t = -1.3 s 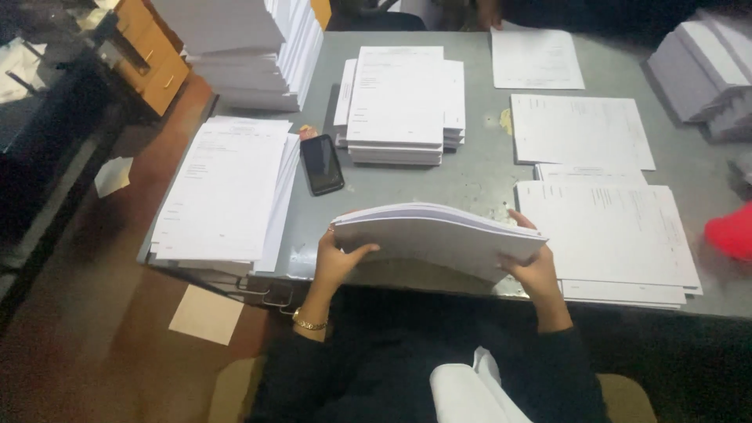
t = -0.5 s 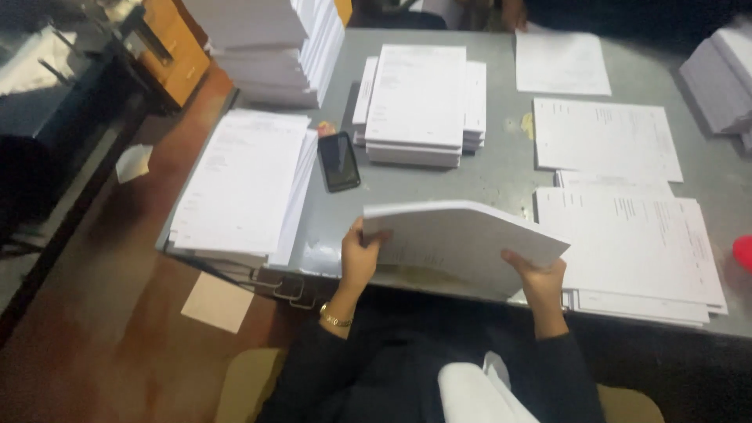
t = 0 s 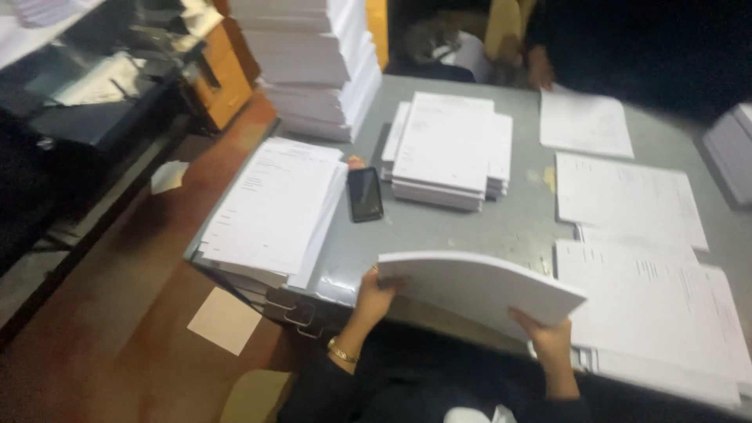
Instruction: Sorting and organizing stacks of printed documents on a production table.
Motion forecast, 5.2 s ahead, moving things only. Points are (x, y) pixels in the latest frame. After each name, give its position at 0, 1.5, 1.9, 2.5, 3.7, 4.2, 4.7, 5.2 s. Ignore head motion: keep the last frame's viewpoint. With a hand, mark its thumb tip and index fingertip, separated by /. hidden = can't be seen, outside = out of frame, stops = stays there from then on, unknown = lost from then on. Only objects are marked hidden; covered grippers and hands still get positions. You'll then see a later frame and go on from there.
bundle of printed white forms: (476, 288) (465, 288) (439, 323) (456, 295) (471, 287) (471, 287) (473, 282) (475, 281)

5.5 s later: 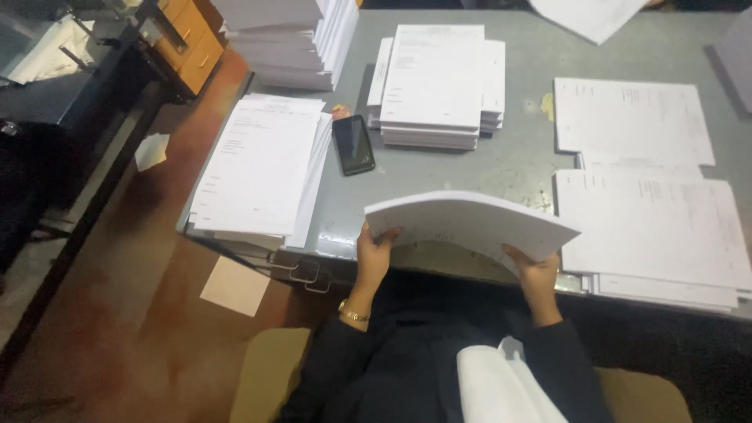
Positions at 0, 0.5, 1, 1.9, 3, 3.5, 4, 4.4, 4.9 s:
bundle of printed white forms: (464, 226) (463, 222) (465, 219) (461, 223) (463, 221) (469, 238) (465, 249) (441, 273) (439, 270)
left hand: (402, 226)/(387, 217) (398, 217)/(385, 206) (395, 218)/(385, 211) (405, 232)/(381, 205) (399, 217)/(386, 202) (397, 238)/(388, 219) (440, 273)/(436, 261) (405, 287)/(409, 272) (405, 281)/(410, 263)
right hand: (497, 241)/(524, 225) (502, 241)/(531, 217) (507, 240)/(526, 224) (497, 248)/(523, 226) (514, 238)/(530, 221) (511, 258)/(520, 247) (490, 291)/(494, 278) (521, 288)/(491, 289) (482, 299)/(478, 286)

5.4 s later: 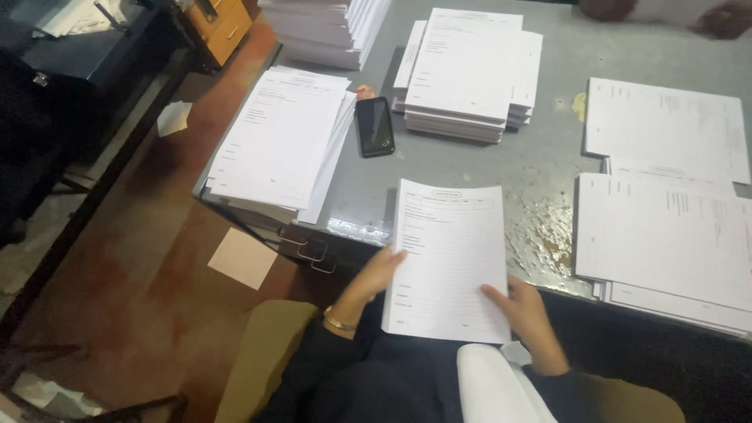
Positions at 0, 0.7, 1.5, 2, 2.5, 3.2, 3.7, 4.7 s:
bundle of printed white forms: (449, 261) (462, 264) (462, 266) (458, 266) (461, 261) (462, 271) (464, 243) (475, 267)
left hand: (413, 253)/(406, 244) (416, 254)/(419, 249) (418, 282)/(408, 259) (418, 281)/(404, 261) (417, 262)/(412, 254) (419, 271)/(417, 256) (412, 255)/(412, 251) (390, 268)/(390, 269)
right hand: (481, 288)/(492, 281) (496, 280)/(509, 277) (493, 285)/(505, 281) (492, 285)/(512, 274) (495, 284)/(506, 271) (504, 294)/(504, 285) (566, 273)/(529, 267) (529, 315)/(531, 290)

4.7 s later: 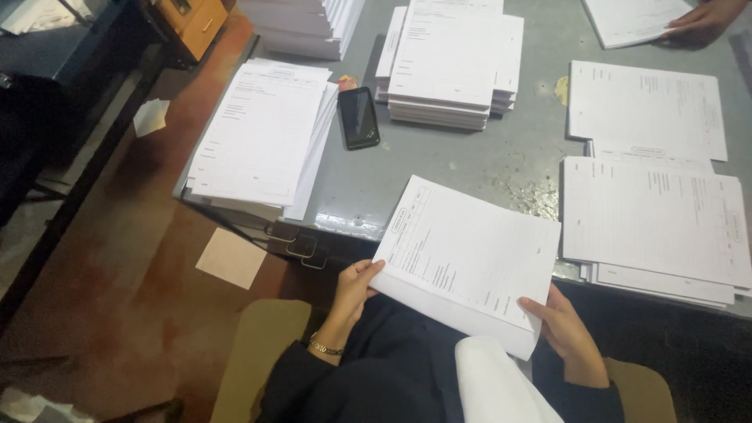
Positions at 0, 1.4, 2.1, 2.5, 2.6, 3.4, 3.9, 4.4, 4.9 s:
bundle of printed white forms: (466, 257) (473, 160) (477, 193) (472, 213) (474, 210) (471, 216) (470, 216) (472, 223) (476, 232)
left hand: (382, 263)/(382, 264) (430, 210)/(411, 197) (414, 203)/(404, 188) (420, 210)/(396, 189) (422, 210)/(403, 181) (407, 206)/(398, 201) (408, 218)/(399, 213) (405, 223)/(401, 217) (402, 212)/(407, 216)
right hand: (521, 302)/(522, 277) (510, 235)/(523, 221) (516, 223)/(542, 216) (515, 239)/(547, 218) (516, 239)/(545, 216) (515, 236)/(536, 216) (500, 237)/(528, 221) (504, 248)/(528, 229) (505, 253)/(529, 236)

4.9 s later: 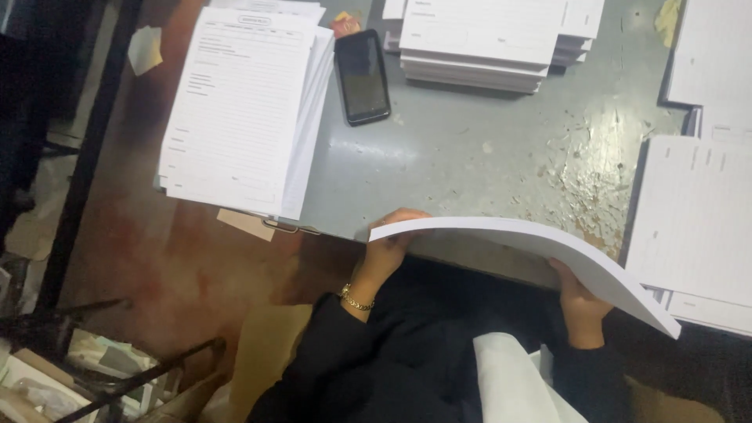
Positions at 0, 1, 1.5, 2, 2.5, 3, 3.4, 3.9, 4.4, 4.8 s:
bundle of printed white forms: (517, 243) (509, 213) (509, 222) (502, 218) (497, 219) (495, 200) (518, 28) outside outside outside
left hand: (420, 225)/(428, 223) (430, 227)/(419, 214) (429, 210)/(418, 202) (423, 219)/(408, 216) (407, 222)/(400, 218) (397, 228)/(387, 213) (396, 58)/(374, 42) outside outside outside
right hand: (551, 261)/(587, 245) (546, 247)/(596, 223) (576, 254)/(617, 222) (570, 243)/(586, 227) (568, 252)/(572, 243) (577, 255)/(599, 234) (625, 80)/(654, 57) outside outside outside

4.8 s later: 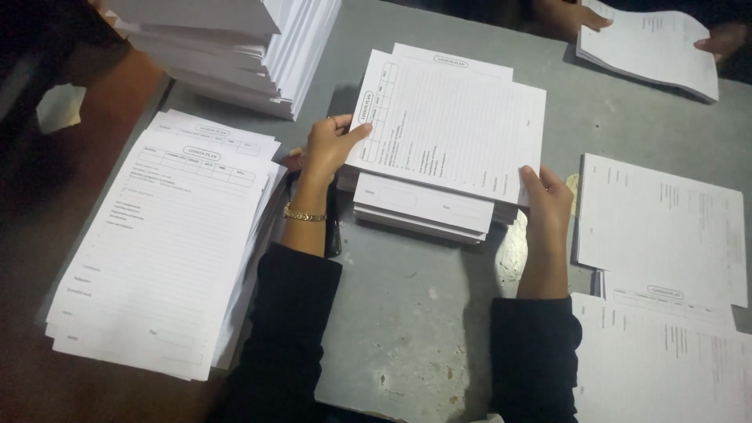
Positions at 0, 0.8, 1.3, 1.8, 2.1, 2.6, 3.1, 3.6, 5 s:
bundle of printed white forms: (667, 367) (667, 367) (667, 367) (667, 367) (667, 367) (667, 367) (667, 367) (667, 367) (701, 388)
left hand: (374, 126)/(358, 117) (379, 126)/(363, 118) (377, 126)/(361, 119) (375, 126)/(360, 120) (377, 126)/(362, 120) (373, 119)/(357, 113) (463, 286)/(465, 255) (412, 386)/(420, 377) (422, 370)/(433, 369)
right hand: (520, 162)/(526, 156) (536, 167)/(542, 163) (531, 175)/(542, 165) (531, 174)/(542, 161) (529, 174)/(540, 162) (531, 175)/(544, 165) (550, 267)/(605, 235) outside outside

